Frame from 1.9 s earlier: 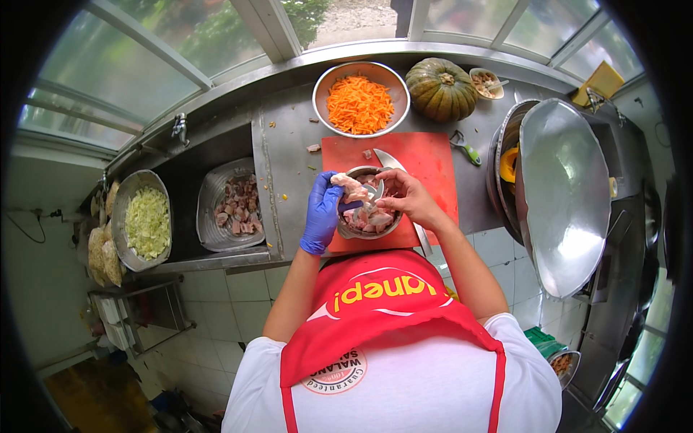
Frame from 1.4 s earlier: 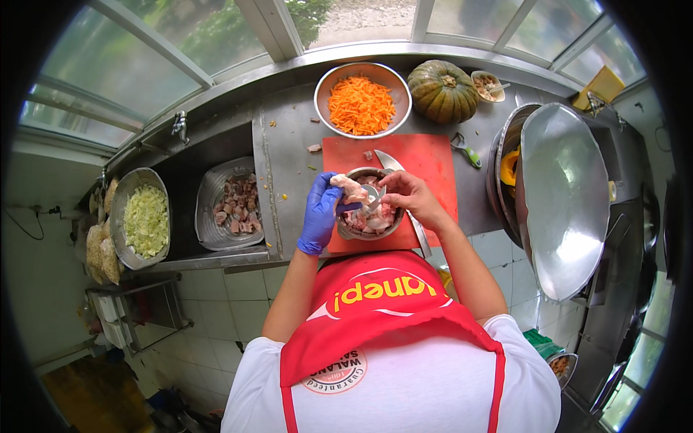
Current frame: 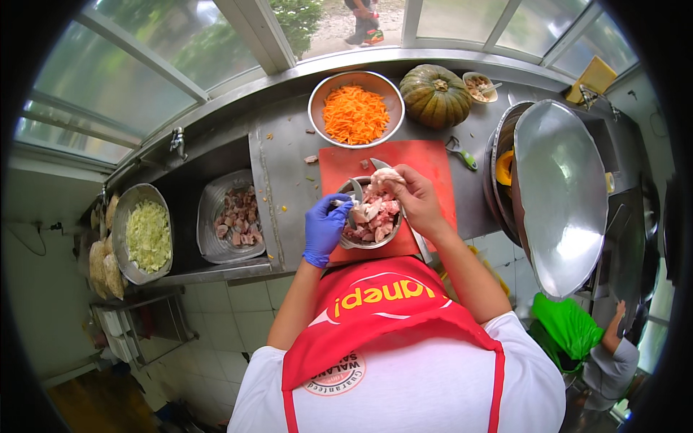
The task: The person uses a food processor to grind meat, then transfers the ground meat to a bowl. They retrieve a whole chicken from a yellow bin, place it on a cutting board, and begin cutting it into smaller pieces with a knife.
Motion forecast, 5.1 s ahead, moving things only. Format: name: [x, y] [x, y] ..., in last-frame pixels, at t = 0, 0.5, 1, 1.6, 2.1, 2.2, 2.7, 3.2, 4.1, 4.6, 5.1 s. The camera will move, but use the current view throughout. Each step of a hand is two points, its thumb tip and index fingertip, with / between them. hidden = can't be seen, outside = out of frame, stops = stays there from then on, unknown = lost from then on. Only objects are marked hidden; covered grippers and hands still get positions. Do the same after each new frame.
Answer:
fatty strip of raw meat: [386, 179] [379, 201] hidden hidden hidden hidden hidden hidden hidden hidden hidden
left hand: [347, 204]/[348, 200] [338, 195]/[336, 187] [336, 187]/[337, 185] [340, 189]/[344, 189] [342, 187]/[346, 186] [343, 187]/[347, 187] [353, 190]/[349, 189] [349, 194]/[343, 188] [345, 192]/[339, 189] [342, 188]/[338, 188] [340, 186]/[339, 190]
right hand: [388, 183]/[381, 180] [386, 215]/[387, 206] [365, 213]/[357, 201] [373, 220]/[364, 210] [376, 222]/[373, 215] [376, 222]/[373, 216] [390, 202]/[390, 202] [377, 209]/[377, 212] [373, 204]/[369, 200] [375, 200]/[370, 200] [380, 196]/[376, 199]

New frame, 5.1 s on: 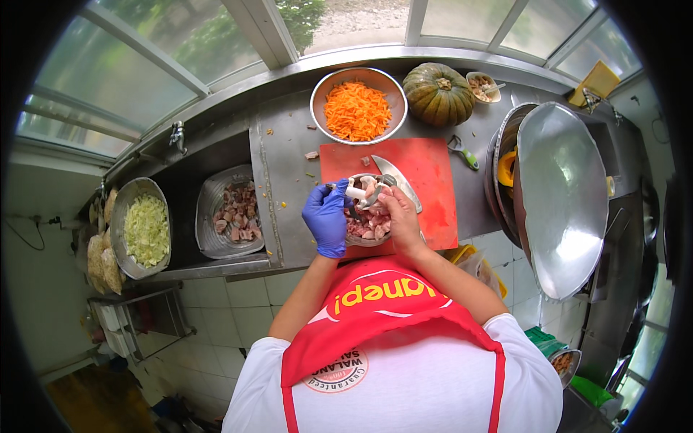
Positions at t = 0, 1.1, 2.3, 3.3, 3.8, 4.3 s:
food processor blade with white shaft: [360, 193] [368, 195] [369, 204] [355, 222] [334, 198] [342, 193]
left hand: [341, 183]/[340, 187] [361, 197]/[355, 192] [361, 205]/[363, 199] [342, 208]/[354, 210] [324, 193]/[332, 191] [337, 188]/[341, 187]
right hand: [381, 194]/[377, 196] [382, 200]/[379, 194] [389, 195]/[384, 185] [386, 203]/[388, 199] [382, 210]/[382, 201] [368, 210]/[368, 199]

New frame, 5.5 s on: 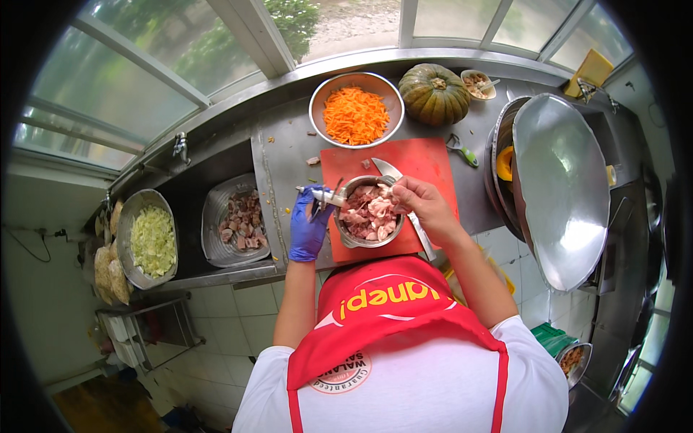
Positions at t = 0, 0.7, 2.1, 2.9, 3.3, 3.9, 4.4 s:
food processor blade with white shaft: [329, 197] [343, 188] [344, 193] [345, 198] [347, 197] [336, 192] [340, 194]
left hand: [323, 196]/[327, 193] [349, 194]/[345, 187] [322, 187]/[336, 188] [329, 191]/[339, 193] [333, 190]/[342, 192] [325, 192]/[330, 186] [334, 194]/[337, 189]
right hand: [395, 187]/[392, 195] [360, 207]/[366, 199] [372, 197]/[371, 187] [369, 202]/[372, 197] [374, 195]/[381, 198] [381, 198]/[378, 192] [358, 200]/[365, 203]

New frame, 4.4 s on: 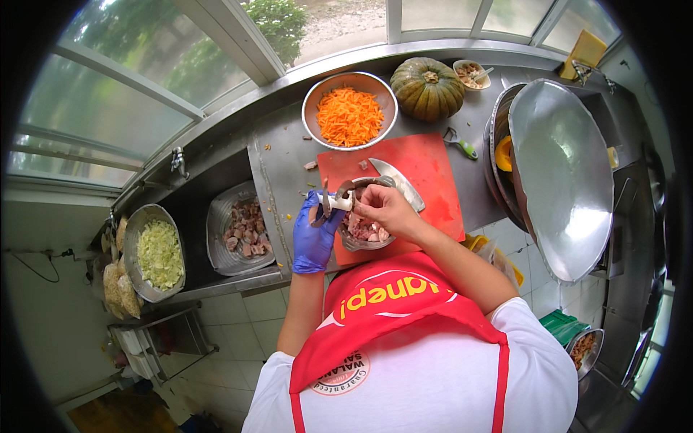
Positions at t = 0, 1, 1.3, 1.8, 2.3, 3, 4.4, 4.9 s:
food processor blade with white shaft: [338, 202] [310, 193] [290, 207] [293, 220] [303, 224] [249, 239] [241, 187] [245, 184]
left hand: [331, 203]/[334, 197] [294, 198]/[301, 189] [273, 205]/[279, 200] [284, 216]/[283, 210] [291, 220]/[289, 217] [236, 242]/[236, 240] [227, 194]/[235, 193] [237, 188]/[239, 186]
right hand: [356, 206]/[363, 209] [373, 221]/[378, 221] [396, 208]/[394, 197] [392, 218]/[387, 198] [421, 218]/[420, 201] [213, 184]/[221, 171] [208, 182]/[209, 182] [214, 183]/[215, 181]

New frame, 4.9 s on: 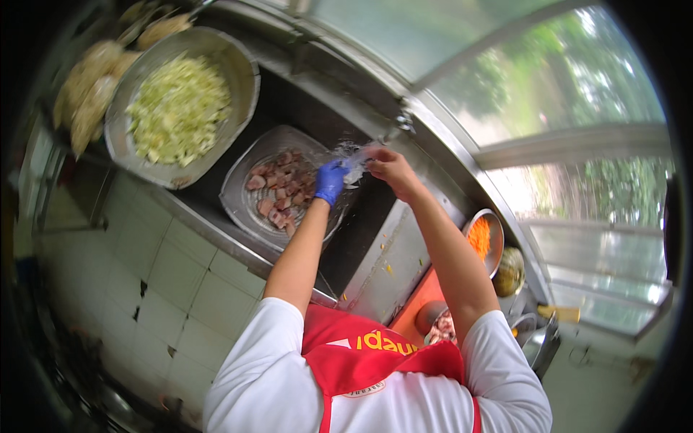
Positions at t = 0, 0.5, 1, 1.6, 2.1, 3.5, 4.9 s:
food processor blade with white shaft: [353, 171] [399, 200] [438, 201] [443, 205] stops
steel food processor bowl: [437, 324] [437, 324] [437, 324] [441, 320] [430, 314] [432, 301] [414, 264]
handful of raw meat chunks: hidden hidden [449, 323] [439, 321] [422, 316] [448, 316] [439, 304]
left hand: [346, 167]/[345, 164] [406, 213]/[407, 201] [443, 204]/[446, 193] [423, 307]/[422, 290] [416, 306]/[421, 287] [396, 297]/[410, 270] [382, 257]/[374, 237]
right hand: [369, 162]/[364, 155] [398, 284]/[396, 266] [425, 335]/[435, 328] [427, 327]/[440, 316] [423, 312]/[427, 300] [412, 298]/[424, 281] [426, 312]/[432, 299]

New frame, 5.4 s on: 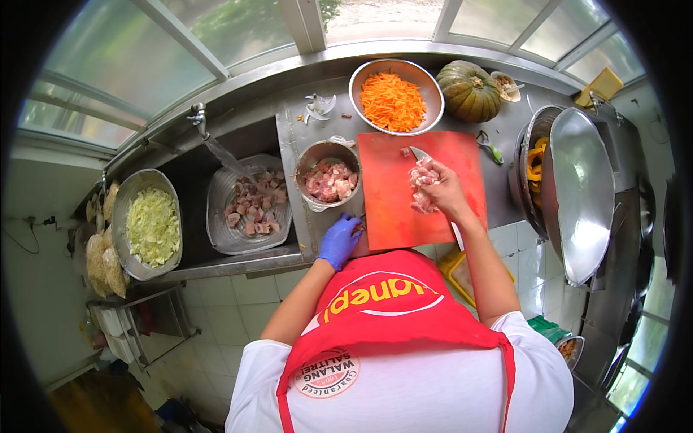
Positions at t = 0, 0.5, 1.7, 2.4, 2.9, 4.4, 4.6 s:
handful of raw meat chunks: [424, 184] [426, 189] [403, 191] hidden hidden hidden hidden
left hand: [358, 232]/[359, 222] [328, 201]/[324, 192] [392, 211]/[385, 185] [345, 362]/[338, 358] [295, 371]/[299, 370] [99, 293]/[102, 292] [105, 290]/[107, 292]
right hand: [418, 183]/[417, 175] [340, 173]/[333, 163] [403, 188]/[400, 176] [238, 124]/[236, 129] [259, 108]/[258, 111] [88, 261]/[89, 257] [53, 300]/[57, 302]

